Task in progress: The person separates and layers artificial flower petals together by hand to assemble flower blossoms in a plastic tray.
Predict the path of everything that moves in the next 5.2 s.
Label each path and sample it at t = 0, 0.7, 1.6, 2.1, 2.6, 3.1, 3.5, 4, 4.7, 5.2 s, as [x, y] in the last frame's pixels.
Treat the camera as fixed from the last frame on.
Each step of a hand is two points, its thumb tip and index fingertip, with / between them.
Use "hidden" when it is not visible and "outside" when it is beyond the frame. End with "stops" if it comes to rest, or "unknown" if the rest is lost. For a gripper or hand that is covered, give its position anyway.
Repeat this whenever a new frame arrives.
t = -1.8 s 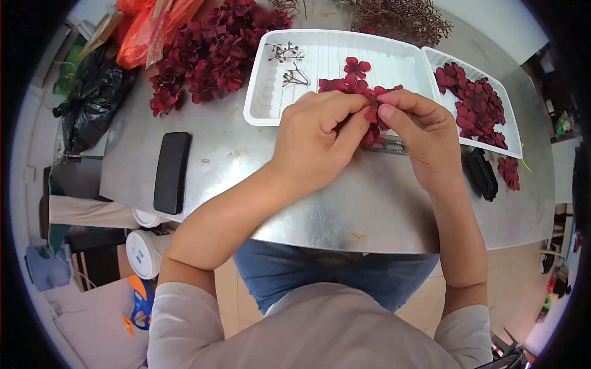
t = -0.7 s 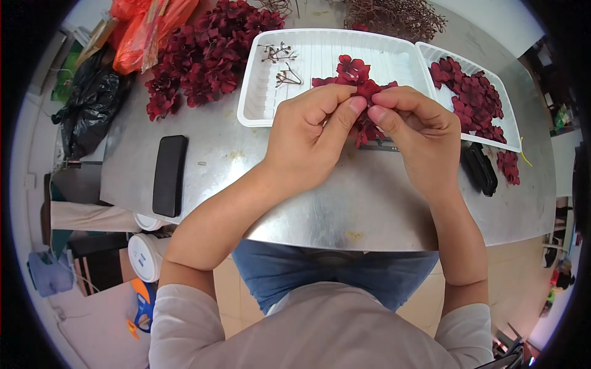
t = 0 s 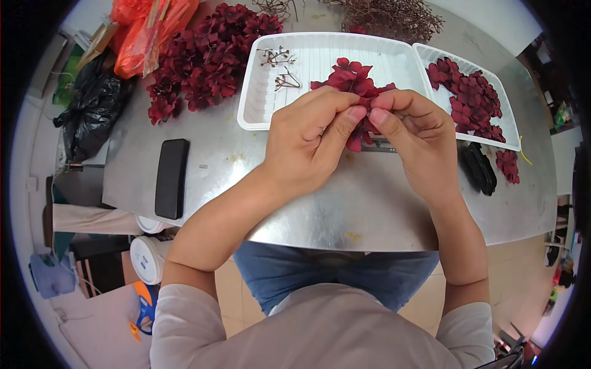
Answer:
dark red artificial flower cluster: [358, 101] [364, 98] [364, 88] [367, 97] [364, 96] [326, 64] [328, 66] [332, 71] [335, 73] [343, 76]
dark red layered fabric blossom: hidden hidden hidden hidden hidden [394, 95] [402, 88] [401, 77] [378, 96] [375, 104]
left hand: [359, 115]/[362, 110] [349, 101]/[364, 95] [354, 126]/[374, 116] [360, 126]/[371, 115] [363, 119]/[371, 108] [336, 91]/[341, 86] [341, 98]/[346, 93] [344, 103]/[350, 99] [349, 108]/[356, 102] [357, 117]/[363, 109]
right hand: [375, 121]/[370, 108] [386, 110]/[386, 87] [388, 121]/[382, 105] [382, 126]/[378, 119] [382, 117]/[381, 103] [399, 98]/[392, 81] [400, 90]/[394, 78] [403, 79]/[395, 62] [385, 104]/[372, 85] [377, 106]/[366, 80]

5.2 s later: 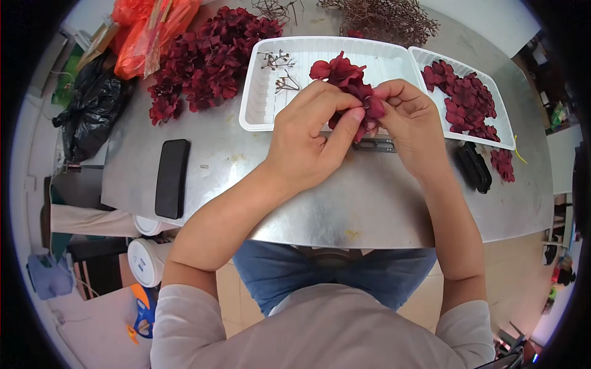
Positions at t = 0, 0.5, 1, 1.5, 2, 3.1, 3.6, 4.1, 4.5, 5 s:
dark red artificial flower cluster: [342, 79] [334, 78] [338, 81] [333, 81] [332, 80] [345, 88] [359, 92] [356, 94] [352, 102] [357, 104]
dark red layered fabric blossom: [371, 105] [370, 93] [368, 102] [369, 93] [363, 99] [361, 107] [361, 107] [359, 103] [361, 107] hidden
right hand: [374, 107]/[363, 82] [375, 102]/[363, 89] [375, 103]/[365, 91] [377, 101]/[366, 90] [370, 104]/[357, 96] [370, 123]/[364, 101] [370, 124]/[369, 108] [361, 123]/[360, 101] [375, 112]/[365, 97] [382, 124]/[377, 123]

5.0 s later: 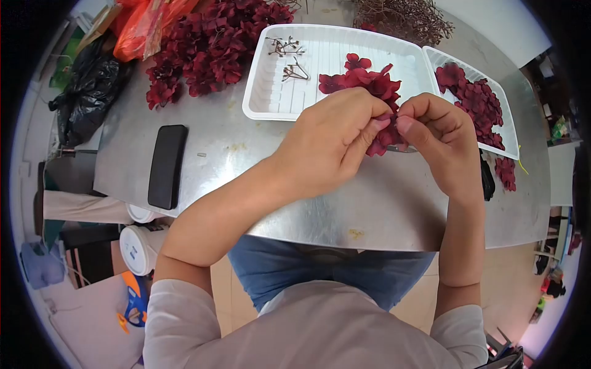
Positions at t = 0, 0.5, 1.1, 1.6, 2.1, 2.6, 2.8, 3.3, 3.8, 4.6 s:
dark red artificial flower cluster: [377, 100] [375, 98] [369, 93] [372, 89] [367, 83] [369, 88] [368, 91] [366, 91] [370, 90] [374, 87]
left hand: [376, 125]/[383, 119] [374, 120]/[378, 114] [371, 125]/[377, 120] [377, 129]/[385, 123] [371, 121]/[384, 110] [368, 128]/[379, 117] [370, 128]/[374, 119] [367, 124]/[375, 112] [367, 124]/[381, 108] [362, 120]/[384, 103]
right hand: [400, 123]/[396, 122] [395, 119]/[392, 116] [392, 121]/[391, 117] [399, 126]/[396, 121] [402, 130]/[399, 121] [391, 135]/[392, 129] [388, 137]/[387, 131] [389, 130]/[390, 124] [395, 126]/[394, 120] [412, 103]/[401, 101]

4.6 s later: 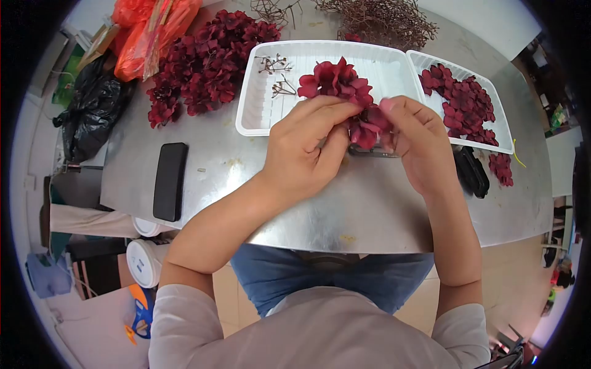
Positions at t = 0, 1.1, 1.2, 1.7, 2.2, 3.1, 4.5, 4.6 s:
dark red artificial flower cluster: [349, 98] [349, 92] [358, 103] [207, 39] [176, 70] hidden hidden hidden
left hand: [340, 130]/[358, 112] [321, 98]/[336, 88] [334, 115]/[346, 104] [203, 57]/[198, 52] [184, 85]/[185, 82] [427, 89]/[427, 67] [333, 79]/[349, 72] [340, 87]/[356, 78]
right hand: [388, 108]/[378, 108] [404, 94]/[401, 88] [401, 97]/[401, 91] [377, 108]/[379, 99] [394, 354]/outside [440, 160]/[452, 128] [378, 128]/[377, 104] [376, 105]/[374, 86]

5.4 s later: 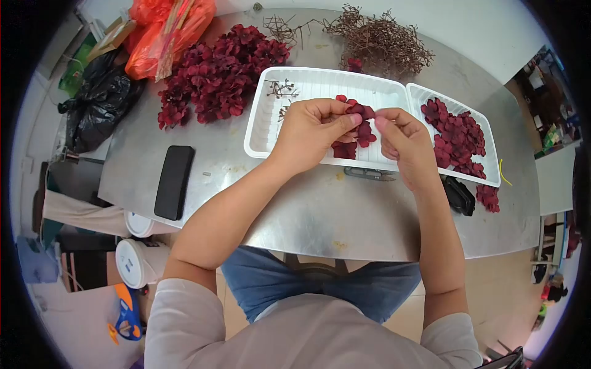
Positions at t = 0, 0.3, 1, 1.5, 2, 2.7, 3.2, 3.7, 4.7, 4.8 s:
stack of dark red fabric petals: [361, 113] [365, 122] [369, 116] [364, 125] [377, 112] [365, 121] [371, 125] [374, 114] [363, 122] [360, 115]
left hand: [355, 123]/[358, 118] [362, 127]/[364, 127] [359, 124]/[364, 116] [354, 114]/[356, 119] [342, 106]/[343, 113] [355, 118]/[357, 129] [342, 105]/[346, 116] [348, 112]/[348, 116] [343, 108]/[348, 116] [347, 113]/[350, 121]
right hand: [384, 125]/[378, 120] [379, 124]/[370, 115] [378, 122]/[373, 127] [364, 132]/[359, 125] [383, 117]/[377, 116] [365, 131]/[361, 125] [370, 131]/[367, 122] [375, 127]/[372, 118] [376, 129]/[372, 122] [379, 126]/[377, 117]

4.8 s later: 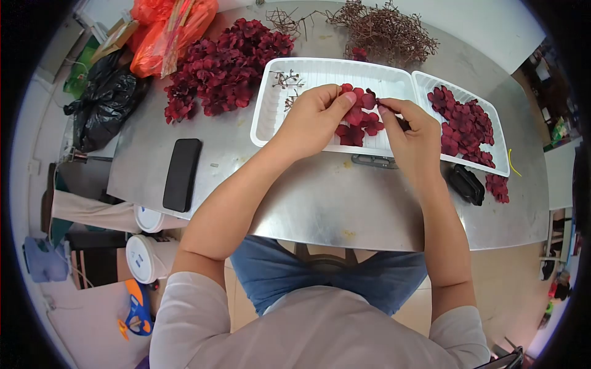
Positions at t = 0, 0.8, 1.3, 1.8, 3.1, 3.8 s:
stack of dark red fabric petals: [366, 101] [368, 107] [370, 112] [380, 111] [375, 113] [374, 120]
left hand: [352, 100]/[356, 108] [363, 109]/[367, 112] [349, 94]/[354, 103] [363, 115]/[358, 122] [364, 107]/[363, 112] [363, 104]/[365, 115]
right hand: [385, 112]/[382, 103] [377, 114]/[371, 111] [382, 116]/[376, 112] [388, 112]/[389, 96] [378, 118]/[372, 119] [386, 110]/[379, 108]

